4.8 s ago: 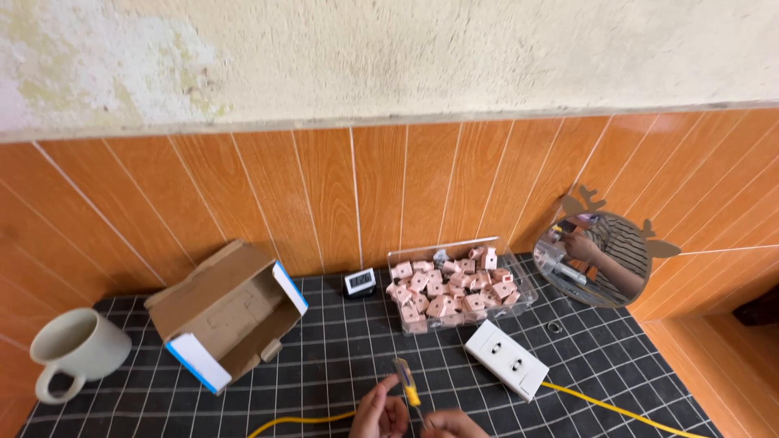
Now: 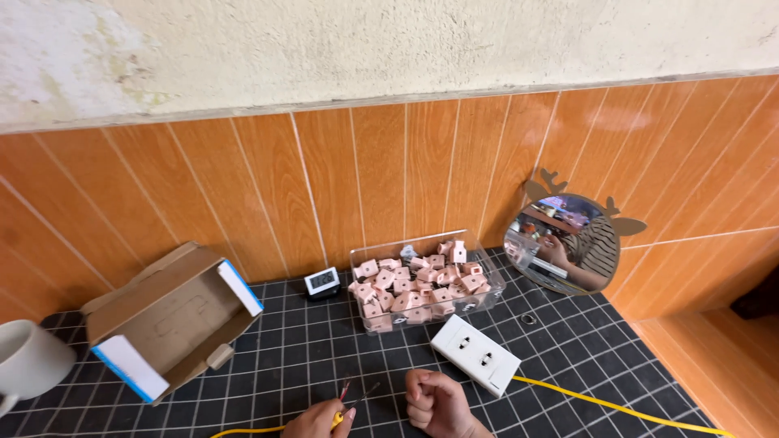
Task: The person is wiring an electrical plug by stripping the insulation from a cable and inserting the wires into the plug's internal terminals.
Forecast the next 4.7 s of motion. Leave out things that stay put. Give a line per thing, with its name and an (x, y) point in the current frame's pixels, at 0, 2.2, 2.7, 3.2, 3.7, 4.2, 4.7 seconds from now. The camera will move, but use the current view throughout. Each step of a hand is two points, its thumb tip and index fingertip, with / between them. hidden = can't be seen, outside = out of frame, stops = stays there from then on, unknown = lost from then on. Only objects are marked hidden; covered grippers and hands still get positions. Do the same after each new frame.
yellow and blue screwdriver: (340, 417) (339, 408) (344, 417) (344, 402) (346, 403) (347, 401) (326, 397)
pink electrical plug: hidden hidden hidden hidden (376, 286) (416, 280) (395, 383)
left hand: (353, 410)/(341, 423) (351, 401)/(359, 404) (356, 404)/(360, 407) (355, 392)/(365, 399) (358, 393)/(365, 396) (358, 393)/(365, 396) (337, 385)/(345, 375)

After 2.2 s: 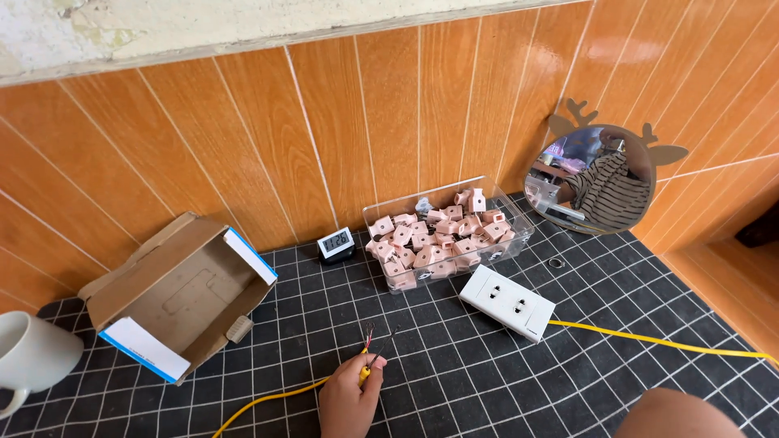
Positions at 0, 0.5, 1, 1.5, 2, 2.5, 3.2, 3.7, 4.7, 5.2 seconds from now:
yellow and blue screwdriver: (365, 371) (370, 379) (370, 364) (371, 366) (373, 363) (352, 362) (304, 353) (331, 390) (321, 384) (318, 380)
pink electrical plug: hidden hidden hidden (386, 244) (432, 233) (422, 340) (445, 345) (452, 342) (435, 358) (418, 394)
left hand: (377, 363)/(384, 364) (382, 365)/(386, 367) (381, 354)/(390, 359) (383, 354)/(389, 356) (383, 354)/(390, 356) (362, 349)/(368, 338) (318, 364)/(317, 358) (333, 388)/(339, 378) (325, 378)/(322, 378) (323, 373)/(318, 372)

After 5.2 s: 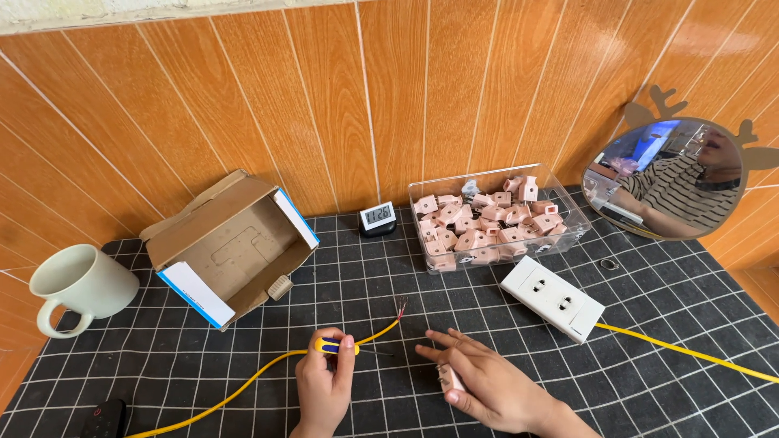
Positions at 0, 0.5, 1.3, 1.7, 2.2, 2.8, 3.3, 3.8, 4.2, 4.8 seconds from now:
yellow and blue screwdriver: (346, 348) (344, 350) (346, 351) (347, 351) (347, 351) (347, 353) (345, 356) (352, 356) (351, 360) (348, 364)
pink electrical plug: (449, 378) (449, 376) (451, 375) (448, 373) (446, 381) (458, 364) (455, 360) (475, 359) (448, 386) (461, 366)
left hand: (351, 342)/(346, 341) (349, 346)/(345, 344) (350, 345)/(347, 344) (352, 346)/(349, 348) (351, 346)/(349, 347) (350, 348)/(347, 345) (346, 350)/(346, 348) (358, 347)/(355, 350) (351, 349)/(350, 352) (348, 348)/(352, 356)
right hand: (447, 395)/(434, 374) (445, 394)/(429, 360) (445, 395)/(430, 359) (447, 387)/(427, 353) (442, 397)/(427, 369) (455, 379)/(445, 359) (452, 368)/(453, 364) (482, 369)/(460, 358) (450, 397)/(438, 388) (457, 373)/(456, 366)

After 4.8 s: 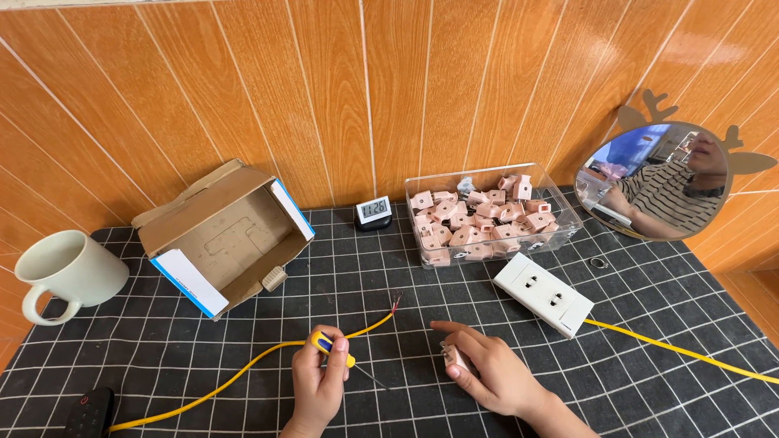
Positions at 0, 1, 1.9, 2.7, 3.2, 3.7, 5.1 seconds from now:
yellow and blue screwdriver: (343, 356) (395, 360) stops
pink electrical plug: (455, 359) (468, 323) (483, 319) (464, 326) (467, 320) stops
left hand: (343, 341)/(347, 349) (399, 370)/(395, 351) (392, 362)/(394, 342) (400, 359)/(405, 349) (385, 348)/(405, 356) (379, 345)/(401, 355) (398, 365)/(399, 346)
right hand: (452, 366)/(450, 359) (479, 304)/(444, 314) (468, 321)/(469, 315) (476, 317)/(450, 305) (468, 327)/(458, 306) (466, 331)/(453, 303) (484, 304)/(444, 307)

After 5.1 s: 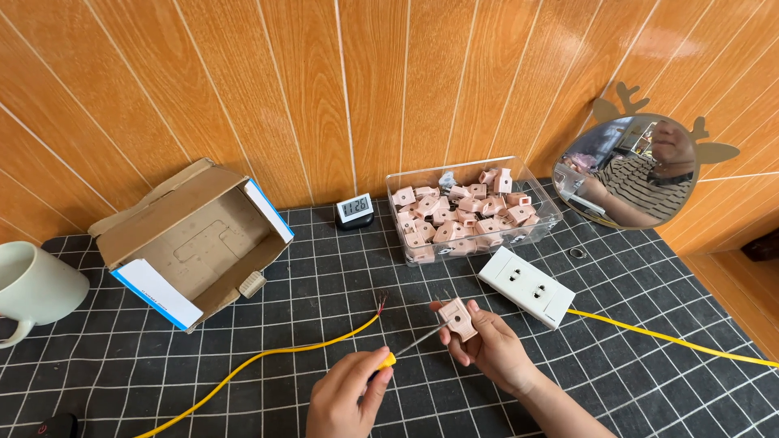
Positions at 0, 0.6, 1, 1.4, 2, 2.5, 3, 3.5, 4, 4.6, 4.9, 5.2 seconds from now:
yellow and blue screwdriver: (386, 361) (382, 367) (394, 368) (386, 355) (385, 361) (385, 354) (361, 342) (367, 347) (375, 356) stops
left hand: (386, 370)/(387, 351) (382, 370)/(396, 356) (386, 368)/(403, 358) (379, 360)/(393, 345) (376, 355)/(395, 354) (373, 354)/(391, 347) (358, 340)/(369, 339) (363, 344)/(372, 342) (373, 349)/(379, 348) (373, 352)/(379, 350) stops
right hand: (471, 302)/(430, 306) (466, 313)/(430, 320) (458, 331)/(444, 304) (456, 334)/(448, 300) (450, 334)/(447, 298) (450, 327)/(442, 298) (438, 334)/(438, 301) (632, 199)/(714, 173) (635, 201)/(640, 191) stops

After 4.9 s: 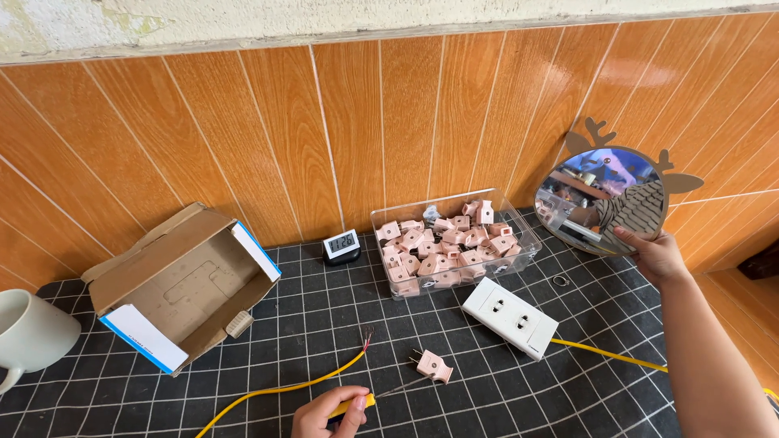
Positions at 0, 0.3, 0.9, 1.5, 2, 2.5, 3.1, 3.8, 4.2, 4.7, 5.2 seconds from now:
yellow and blue screwdriver: (365, 400) (366, 400) (353, 386) (352, 388) (363, 400) (360, 403) (368, 404) (361, 398) (365, 393) (363, 394) (360, 402)
left hand: (364, 396)/(369, 392) (364, 396)/(370, 392) (351, 391)/(358, 376) (353, 397)/(360, 379) (356, 403)/(373, 398) (363, 412)/(373, 391) (367, 409)/(377, 382) (353, 400)/(370, 387) (358, 403)/(371, 383) (353, 398)/(369, 388) (346, 383)/(367, 394)
right hand: (617, 231)/(621, 220) (617, 229)/(620, 220) (455, 364)/(459, 328) (440, 359)/(414, 355) (447, 362)/(420, 345) (448, 375)/(427, 346) (442, 383)/(434, 344) (438, 386)/(431, 348) (441, 382)/(434, 346) (435, 383)/(430, 347) (429, 385)/(426, 349)

